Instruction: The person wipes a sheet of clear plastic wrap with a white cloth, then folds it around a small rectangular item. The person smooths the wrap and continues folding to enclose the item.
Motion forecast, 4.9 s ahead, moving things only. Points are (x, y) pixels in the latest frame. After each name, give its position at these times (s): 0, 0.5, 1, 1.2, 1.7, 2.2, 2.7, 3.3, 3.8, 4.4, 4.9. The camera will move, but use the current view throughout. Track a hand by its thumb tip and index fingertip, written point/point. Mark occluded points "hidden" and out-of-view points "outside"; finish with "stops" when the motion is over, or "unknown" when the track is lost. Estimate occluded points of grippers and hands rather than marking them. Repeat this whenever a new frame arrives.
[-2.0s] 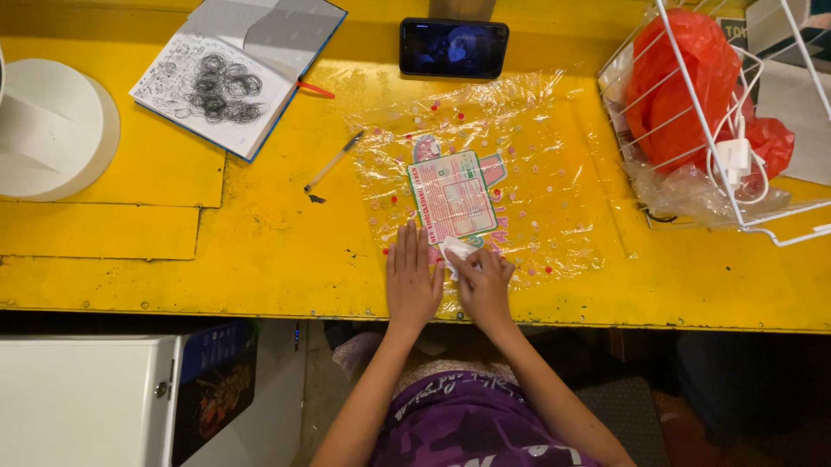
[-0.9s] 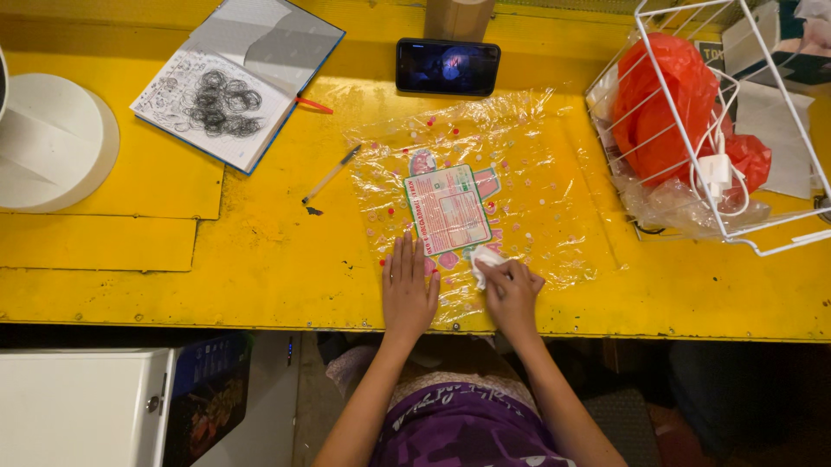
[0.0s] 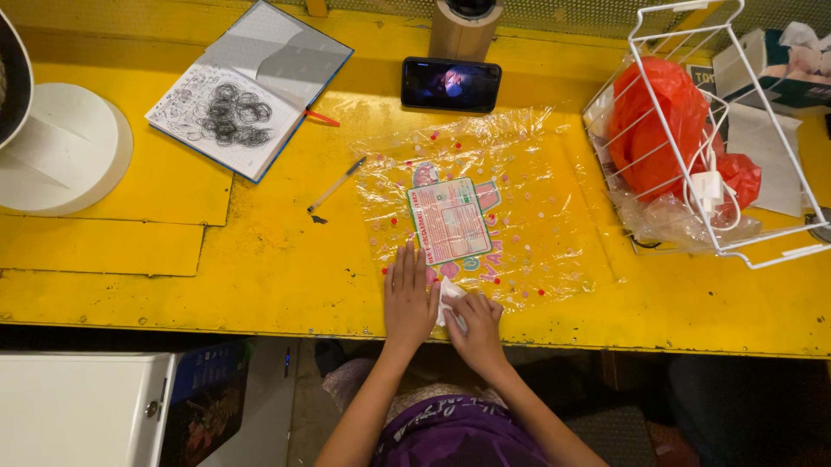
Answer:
white cloth: (449, 298) (502, 282) (454, 302) (446, 298) (502, 276) (441, 271) (484, 271) (446, 283) (490, 267) (552, 264) (568, 262)
right hand: (447, 312)/(445, 299) (498, 280)/(505, 277) (452, 285)/(463, 284) (445, 282)/(452, 280) (505, 261)/(507, 262) (435, 274)/(440, 276) (482, 262)/(483, 261) (444, 277)/(447, 280) (488, 261)/(490, 261) (559, 250)/(560, 252) (577, 251)/(579, 252)

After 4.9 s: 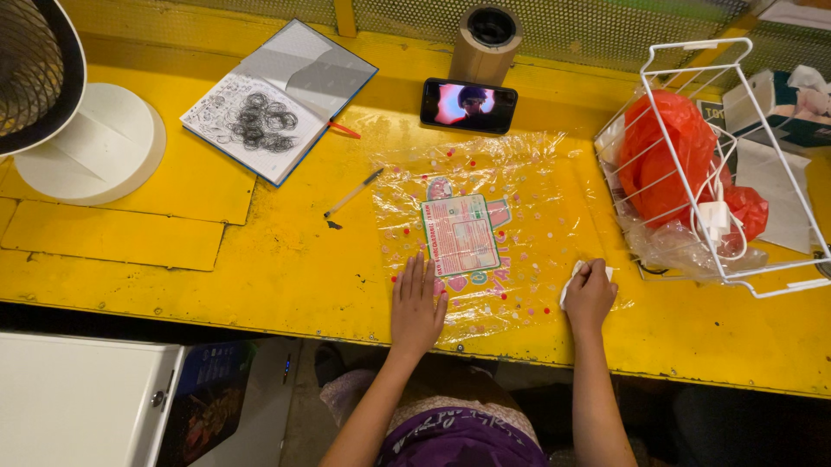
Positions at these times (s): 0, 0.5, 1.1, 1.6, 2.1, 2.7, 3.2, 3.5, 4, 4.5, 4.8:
white cloth: (574, 282) (570, 287) (465, 313) (528, 302) (530, 301) (453, 296) (498, 288) (549, 289) (463, 300) (446, 299) (480, 280)
right hand: (583, 271)/(585, 271) (585, 268)/(589, 271) (466, 303)/(470, 306) (532, 290)/(534, 293) (535, 287)/(539, 291) (451, 294)/(456, 296) (503, 280)/(505, 283) (561, 271)/(563, 275) (471, 286)/(475, 286) (450, 286)/(454, 286) (485, 264)/(488, 265)

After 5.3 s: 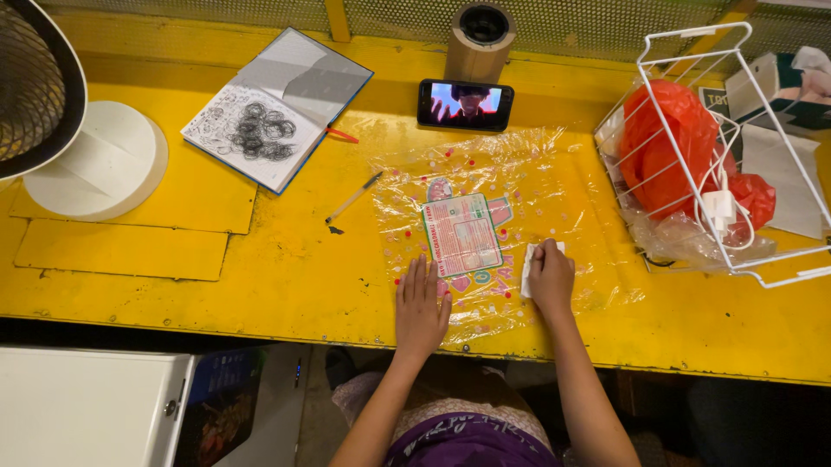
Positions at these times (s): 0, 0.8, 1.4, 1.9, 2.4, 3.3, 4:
clear printed plastic wrap: (488, 235) (491, 234) (496, 235) (499, 220) (495, 209) (495, 211) (503, 218)
white cloth: (531, 267) (456, 292) (462, 288) (462, 288) (462, 288) (462, 288) (451, 294)
left hand: (447, 296)/(431, 264) (448, 295)/(434, 263) (443, 284)/(434, 248) (441, 268)/(435, 233) (439, 257)/(434, 223) (439, 258)/(434, 224) (443, 267)/(436, 233)
right hand: (537, 255)/(540, 255) (456, 280)/(459, 280) (471, 200)/(481, 172) (471, 148)/(485, 117) (472, 142)/(492, 111) (469, 144)/(487, 107) (452, 274)/(464, 240)

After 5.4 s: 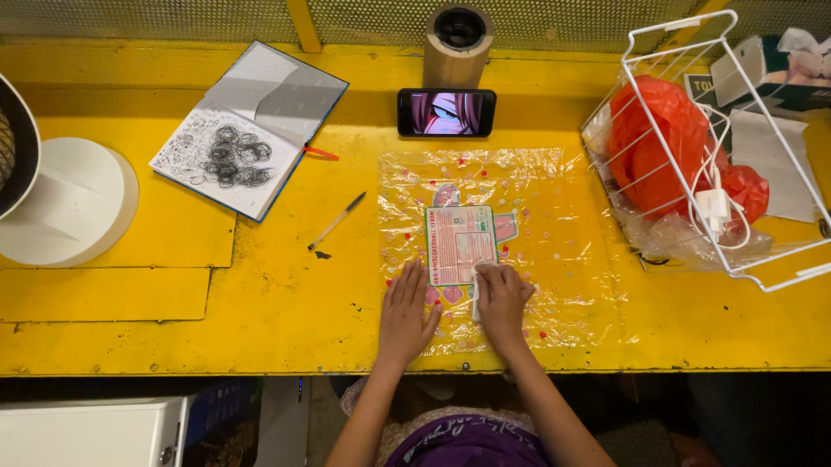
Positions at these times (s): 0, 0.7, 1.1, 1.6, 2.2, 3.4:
clear printed plastic wrap: (491, 246) (492, 246) (491, 247) (489, 253) (504, 293) (505, 292)
white cloth: (478, 293) (440, 297) (468, 286) (519, 272) (441, 311) (450, 247)
left hand: (438, 306)/(422, 267) (437, 306)/(424, 267) (440, 304)/(424, 266) (432, 317)/(425, 293) (424, 339)/(405, 307) (439, 343)/(393, 310)
right hand: (479, 277)/(477, 271) (439, 294)/(435, 283) (466, 283)/(460, 276) (520, 264)/(515, 257) (435, 304)/(432, 295) (441, 245)/(439, 242)

